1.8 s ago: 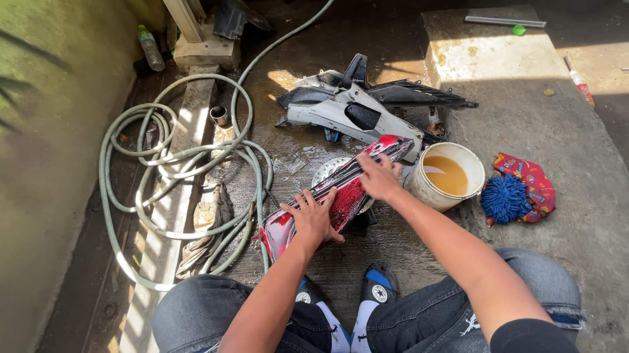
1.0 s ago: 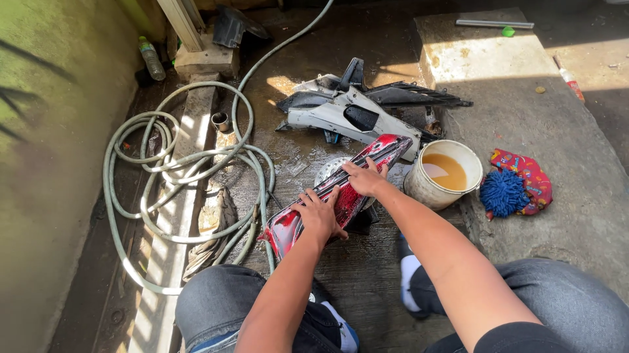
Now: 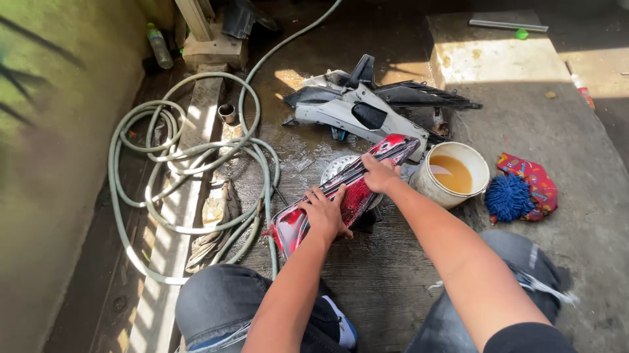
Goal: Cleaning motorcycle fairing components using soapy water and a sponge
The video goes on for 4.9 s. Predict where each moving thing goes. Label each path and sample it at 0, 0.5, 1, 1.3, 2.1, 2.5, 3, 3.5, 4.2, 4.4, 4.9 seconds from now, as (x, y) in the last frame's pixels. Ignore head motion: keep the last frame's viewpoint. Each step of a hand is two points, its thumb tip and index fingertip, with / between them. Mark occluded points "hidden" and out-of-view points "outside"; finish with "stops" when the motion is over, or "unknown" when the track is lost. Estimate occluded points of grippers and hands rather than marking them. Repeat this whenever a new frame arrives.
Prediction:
left hand: (354, 237)/(342, 185) (355, 235)/(341, 183) (353, 236)/(340, 184) (352, 233)/(340, 183) (353, 235)/(342, 182) (345, 225)/(343, 182) (354, 240)/(341, 185) stops
right hand: (366, 173)/(362, 156) (368, 172)/(365, 156) (376, 173)/(362, 158) (372, 181)/(354, 166) (403, 167)/(389, 154) (448, 182)/(448, 180) (443, 173)/(448, 175) (373, 179)/(356, 165) (369, 174)/(360, 156) (376, 168)/(364, 156) (379, 164)/(373, 150)

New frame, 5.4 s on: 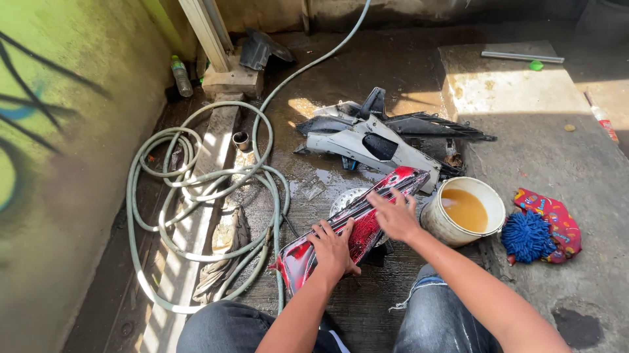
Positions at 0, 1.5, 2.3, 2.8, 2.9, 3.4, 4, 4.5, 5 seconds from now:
right hand: (379, 211)/(369, 197) (468, 207)/(467, 210) (399, 207)/(385, 187) (419, 188)/(415, 169) (417, 188)/(414, 169) (409, 193)/(410, 175) (403, 190)/(411, 175) (376, 222)/(367, 203) (390, 199)/(384, 182)

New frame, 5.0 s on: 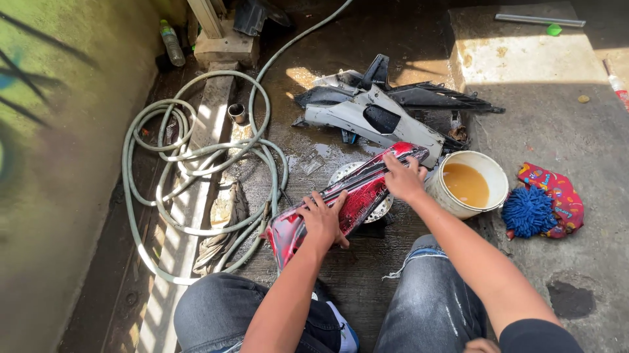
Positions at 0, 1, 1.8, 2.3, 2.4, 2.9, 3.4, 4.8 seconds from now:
red and black motorcycle fairing panel: (342, 201) (317, 204) (316, 205) (318, 203) (317, 204) (318, 203) (329, 202) (328, 201)
left hand: (348, 248)/(342, 190) (333, 230)/(337, 178) (331, 231)/(339, 178) (337, 230)/(340, 179) (335, 231)/(340, 178) (327, 232)/(337, 178) (342, 229)/(347, 175) (338, 227)/(347, 179)
right hand: (390, 173)/(384, 156) (367, 215)/(353, 192) (377, 188)/(369, 169) (378, 189)/(369, 166) (386, 185)/(378, 161) (479, 180)/(480, 184) (468, 164)/(469, 166) (362, 191)/(351, 176)

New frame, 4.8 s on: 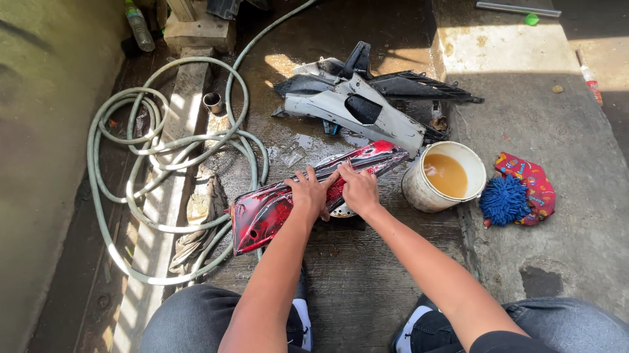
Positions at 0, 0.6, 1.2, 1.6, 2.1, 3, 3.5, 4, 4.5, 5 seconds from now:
right hand: (350, 183)/(338, 168) (391, 164)/(392, 147) (391, 177)/(387, 154) (387, 184)/(373, 168) (386, 172)/(378, 153) (363, 173)/(357, 153) (366, 173)/(357, 155) (443, 163)/(445, 164) (436, 174)/(436, 178) (381, 154)/(378, 130)

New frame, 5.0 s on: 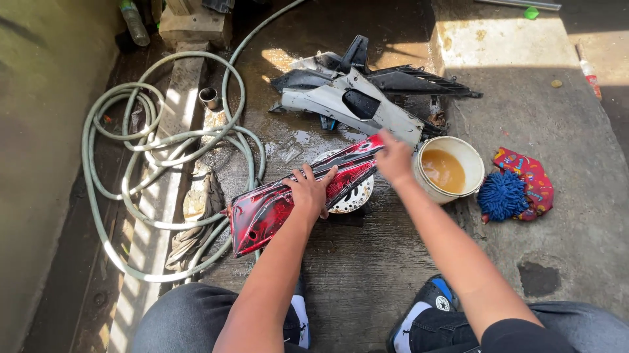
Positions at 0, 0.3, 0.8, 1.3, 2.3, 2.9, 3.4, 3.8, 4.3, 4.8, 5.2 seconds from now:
right hand: (379, 151)/(376, 127) (353, 173)/(342, 159) (364, 164)/(361, 147) (356, 164)/(348, 148) (370, 179)/(357, 160) (396, 158)/(399, 138) (375, 184)/(370, 159) (384, 160)/(383, 142) (375, 174)/(357, 154) (387, 172)/(380, 148) (387, 176)/(384, 152)

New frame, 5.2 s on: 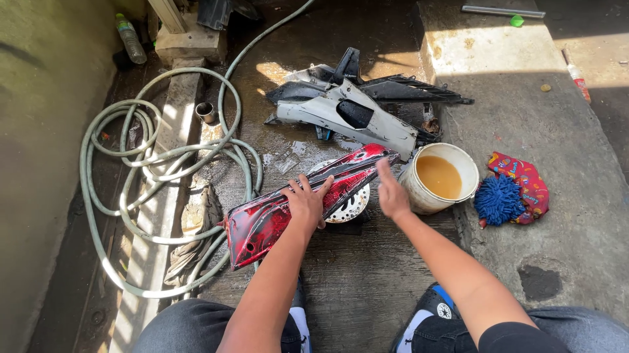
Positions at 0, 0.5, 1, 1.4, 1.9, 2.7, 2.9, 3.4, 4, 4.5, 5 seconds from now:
red and black motorcycle fairing panel: (308, 202) (308, 203) (307, 203) (309, 203) (309, 203) (309, 204) (309, 202) (323, 198) stops
small reddish-brown scrubbing pad: hidden hidden hidden hidden hidden (443, 175) (431, 133) hidden hidden hidden hidden
left hand: (322, 229)/(328, 175) (322, 230)/(328, 176) (322, 230)/(328, 177) (322, 229)/(329, 176) (322, 230)/(329, 177) (323, 230)/(329, 177) (327, 224)/(333, 174) (341, 220)/(340, 179) (327, 234)/(335, 182) stops
right hand: (382, 184)/(378, 160) (388, 169)/(388, 149) (374, 175)/(368, 159) (379, 166)/(374, 152) (403, 159)/(401, 152) (438, 162)/(443, 157) (432, 144)/(429, 128) (364, 168)/(354, 166) (365, 170)/(356, 169) (359, 170)/(348, 171) (357, 173)/(342, 169)

